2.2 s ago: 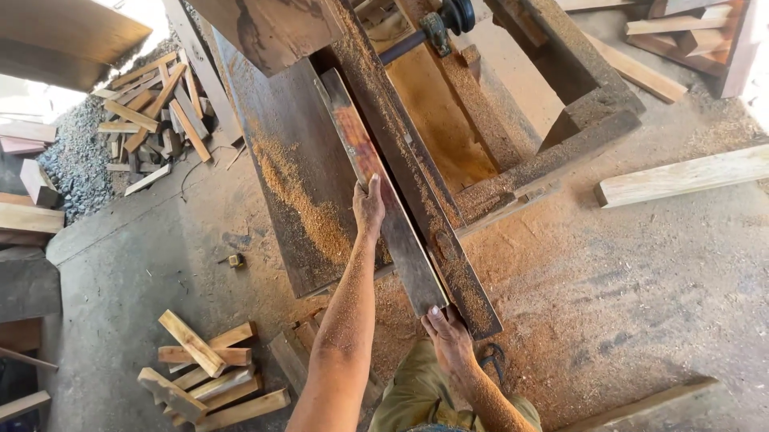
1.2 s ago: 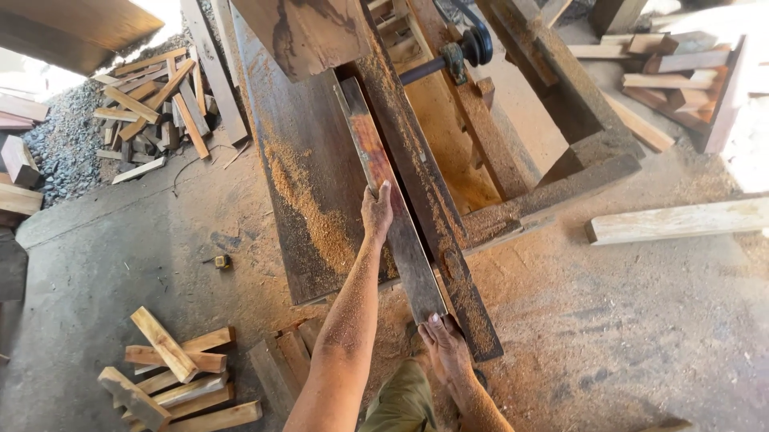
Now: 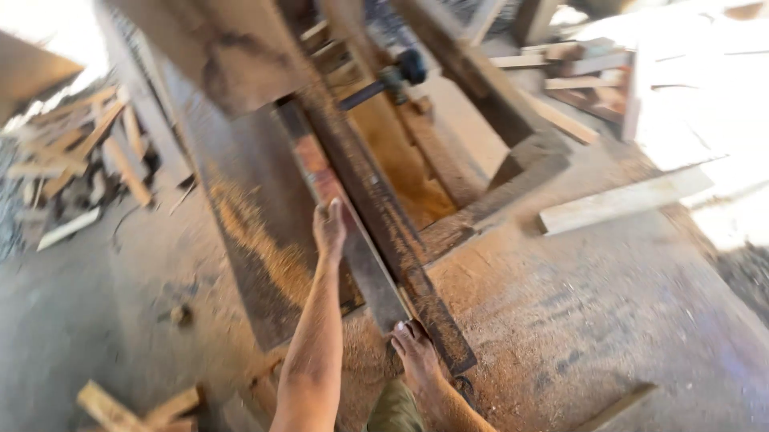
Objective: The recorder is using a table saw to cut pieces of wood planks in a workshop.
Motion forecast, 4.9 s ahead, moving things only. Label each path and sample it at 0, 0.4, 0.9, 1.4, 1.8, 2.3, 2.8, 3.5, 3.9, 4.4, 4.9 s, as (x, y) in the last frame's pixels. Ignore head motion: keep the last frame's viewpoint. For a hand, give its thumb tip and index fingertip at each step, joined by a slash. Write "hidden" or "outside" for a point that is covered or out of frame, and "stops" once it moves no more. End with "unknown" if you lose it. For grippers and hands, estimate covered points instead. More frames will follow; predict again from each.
dark reddish wooden plank: (342, 216) (346, 215) (343, 213) (342, 209) (341, 209) (338, 207) (333, 207) (334, 204) (336, 201) (332, 192) (328, 205)
left hand: (337, 203)/(339, 205) (340, 200)/(341, 204) (337, 200)/(336, 202) (335, 196)/(335, 200) (335, 194)/(336, 197) (349, 226)/(349, 225) (345, 222)/(342, 221) (344, 218)/(340, 218) (344, 213)/(340, 214) (361, 264)/(346, 257) (358, 258)/(340, 256)
right hand: (401, 331)/(403, 327) (408, 346)/(419, 324) (408, 348)/(416, 322) (402, 343)/(411, 317) (398, 342)/(409, 315) (405, 334)/(406, 308) (400, 336)/(401, 308) (395, 332)/(397, 302) (393, 323)/(398, 295) (398, 307)/(390, 294) (457, 431)/(453, 406)

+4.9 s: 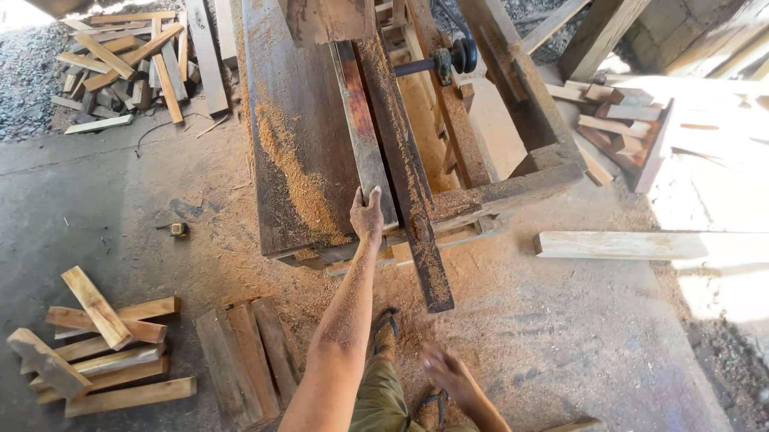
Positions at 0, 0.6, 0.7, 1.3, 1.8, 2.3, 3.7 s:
dark reddish wooden plank: (363, 132) (363, 131) (364, 132) (362, 126) (364, 124) (366, 120) (365, 116)
left hand: (377, 185)/(359, 185) (375, 185)/(358, 184) (375, 183)/(358, 182) (374, 179)/(359, 177) (374, 173)/(359, 172) (375, 169)/(359, 169) (369, 163)/(359, 161)
right hand: (425, 359)/(425, 345) (475, 422)/(473, 404) (474, 424)/(471, 405) (483, 413)/(489, 415) (481, 411)/(484, 409) stops

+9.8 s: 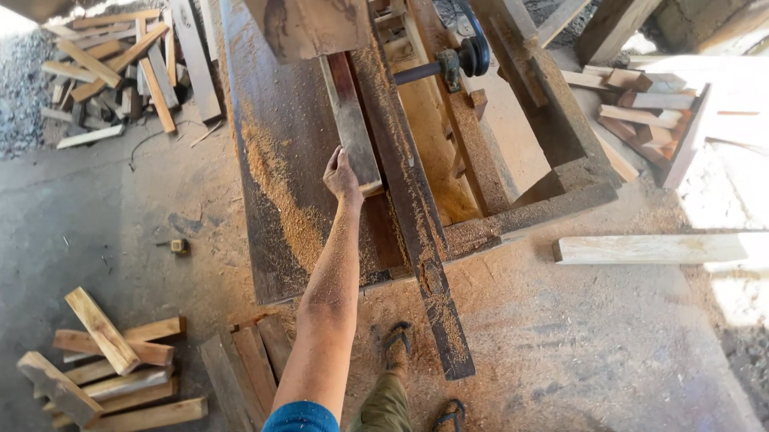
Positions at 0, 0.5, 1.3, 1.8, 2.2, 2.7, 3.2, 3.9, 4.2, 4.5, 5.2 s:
dark reddish wooden plank: (346, 108) (339, 108) (335, 104) (327, 89) (333, 93) (331, 94) (330, 89) (328, 84) stops
left hand: (340, 151)/(340, 146) (339, 147)/(340, 142) (343, 141)/(343, 135) (358, 179)/(353, 157) (361, 175)/(358, 158) (360, 173)/(357, 156) (361, 170)/(358, 152) (359, 166)/(357, 148) stops

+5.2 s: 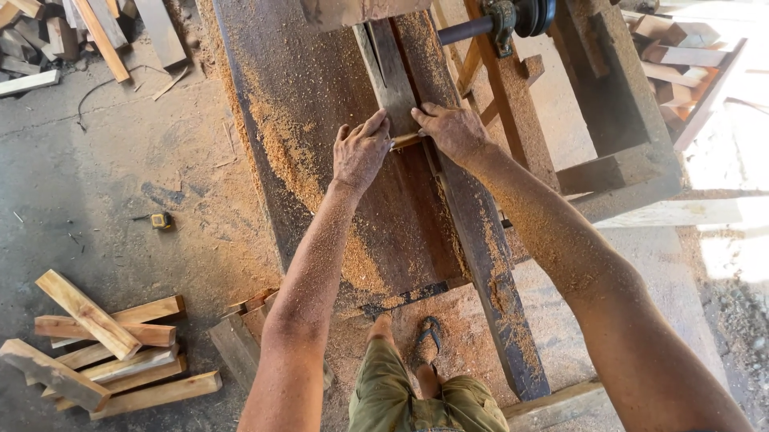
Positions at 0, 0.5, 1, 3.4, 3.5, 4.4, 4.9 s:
dark reddish wooden plank: (387, 58) (389, 64) (389, 63) outside stops
thin wooden offcut strip: hidden hidden hidden (287, 88) (302, 168) (247, 412) outside
left hand: (390, 143)/(386, 119) (389, 139)/(385, 115) (389, 134)/(385, 110) (324, 209)/(346, 202) (321, 279)/(363, 266) outside (16, 211)/outside
right hand: (424, 132)/(412, 110) (434, 123)/(413, 109) (430, 116)/(414, 101) unknown

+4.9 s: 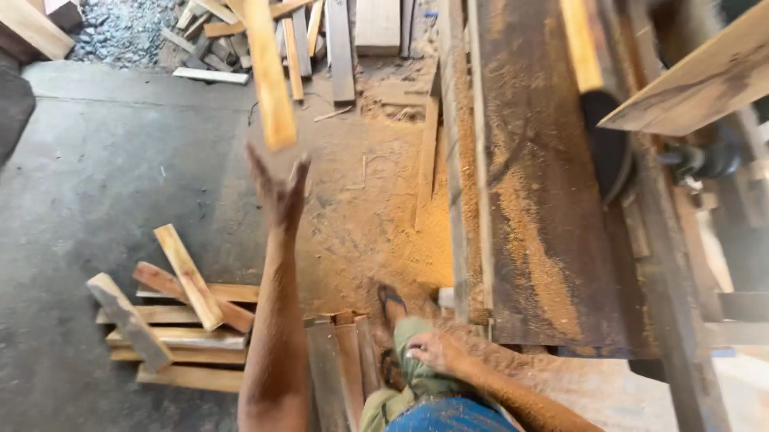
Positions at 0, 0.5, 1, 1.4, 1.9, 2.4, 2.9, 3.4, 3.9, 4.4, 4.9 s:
dark reddish wooden plank: (585, 42) (585, 42) (585, 42) (639, 89) (637, 52) (467, 255) (291, 210) (170, 278) stops
left hand: (314, 168)/(254, 150) (359, 243)/(348, 222) (489, 94)/(502, 84) (595, 102)/(623, 100) (603, 41)/(619, 52) unknown
right hand: (410, 356)/(409, 349) (404, 276)/(404, 279) (421, 195)/(421, 198) (399, 183)/(401, 188) (411, 188)/(409, 192) (495, 232)/(485, 242) (304, 230)/(318, 234) (265, 227)/(264, 218) (288, 229)/(289, 226) (276, 248)/(280, 246) (290, 244)/(287, 242)

